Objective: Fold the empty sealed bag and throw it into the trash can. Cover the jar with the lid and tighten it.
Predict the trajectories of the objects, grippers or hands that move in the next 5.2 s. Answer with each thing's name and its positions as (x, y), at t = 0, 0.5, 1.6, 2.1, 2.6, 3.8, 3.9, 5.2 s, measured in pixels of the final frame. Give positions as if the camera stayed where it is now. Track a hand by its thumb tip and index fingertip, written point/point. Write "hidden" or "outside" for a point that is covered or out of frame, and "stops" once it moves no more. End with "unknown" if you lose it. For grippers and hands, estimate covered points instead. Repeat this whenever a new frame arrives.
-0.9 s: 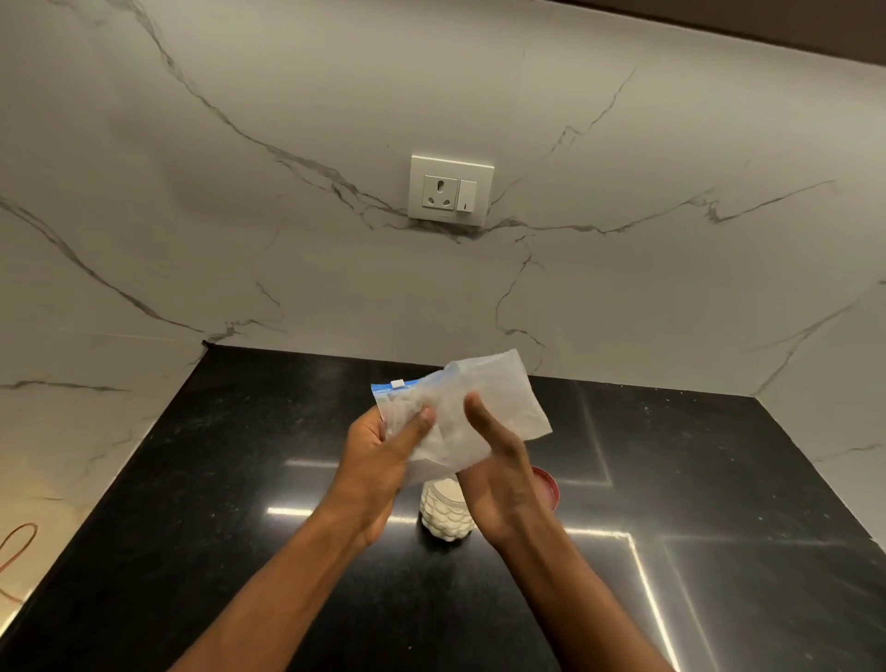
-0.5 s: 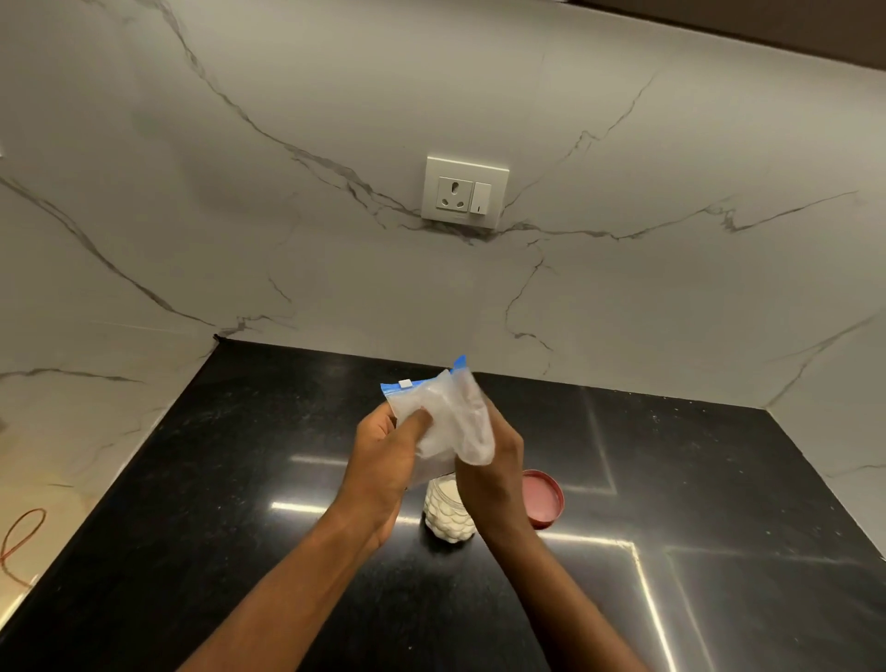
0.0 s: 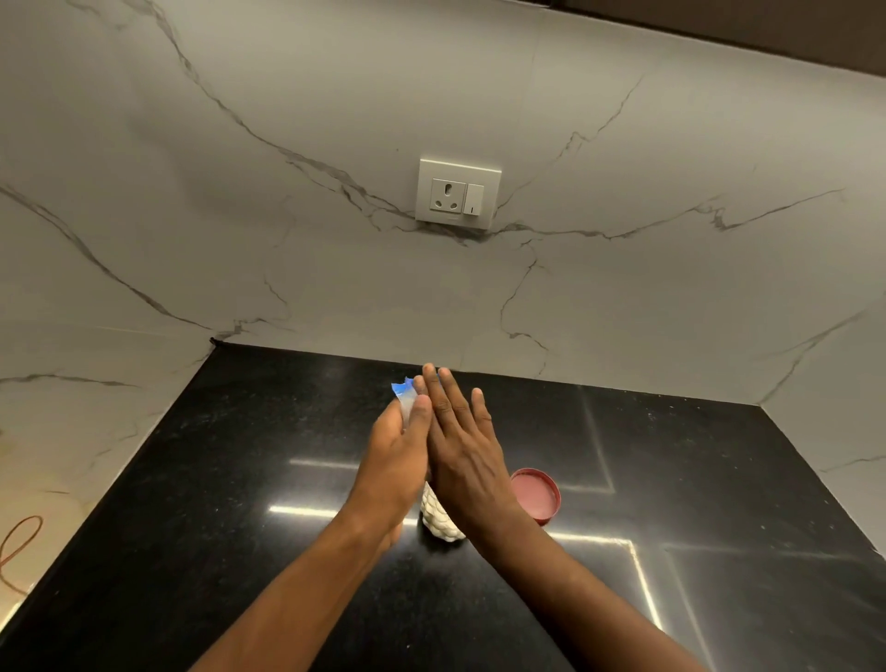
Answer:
clear zip bag with blue seal: (408, 402) (426, 439) outside outside outside outside outside hidden
red jar lid: (533, 495) (533, 495) (533, 495) (533, 495) (533, 495) (533, 495) (533, 495) (525, 455)
left hand: (424, 395)/(442, 385) (414, 418)/(422, 412) outside outside outside outside (61, 637)/(63, 625) (480, 532)/(449, 473)
right hand: (424, 444)/(424, 380) (426, 435)/(456, 378) outside outside outside outside/(1, 661) (131, 646)/(137, 634) (509, 441)/(528, 432)

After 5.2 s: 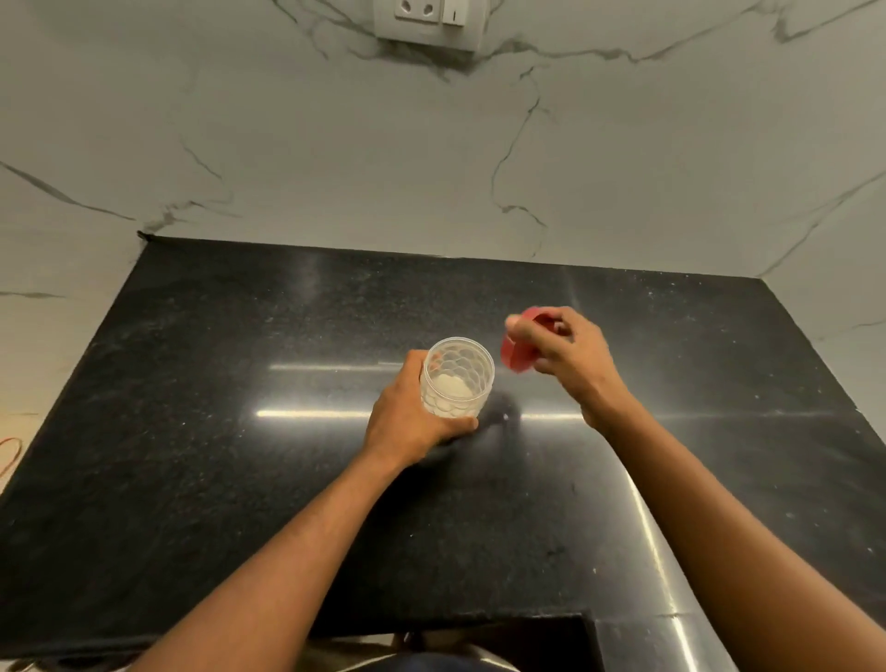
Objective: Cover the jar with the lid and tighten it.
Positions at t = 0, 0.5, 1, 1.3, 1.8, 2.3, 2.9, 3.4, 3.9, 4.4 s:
red jar lid: (527, 339) (461, 366) (450, 370) (455, 373) (463, 362) (460, 372) stops
left hand: (481, 423)/(442, 365) (482, 427)/(445, 360) (485, 424)/(445, 345) (485, 423)/(449, 350) (482, 425)/(448, 348) (478, 429)/(451, 356) (480, 427)/(450, 356) stops
right hand: (511, 325)/(531, 315) (448, 402)/(449, 342) (446, 402)/(416, 342) (464, 405)/(415, 356) (473, 397)/(419, 352) (421, 353)/(478, 352) (425, 345)/(483, 347) (419, 364)/(472, 355) (452, 400)/(429, 344) (466, 402)/(416, 350)

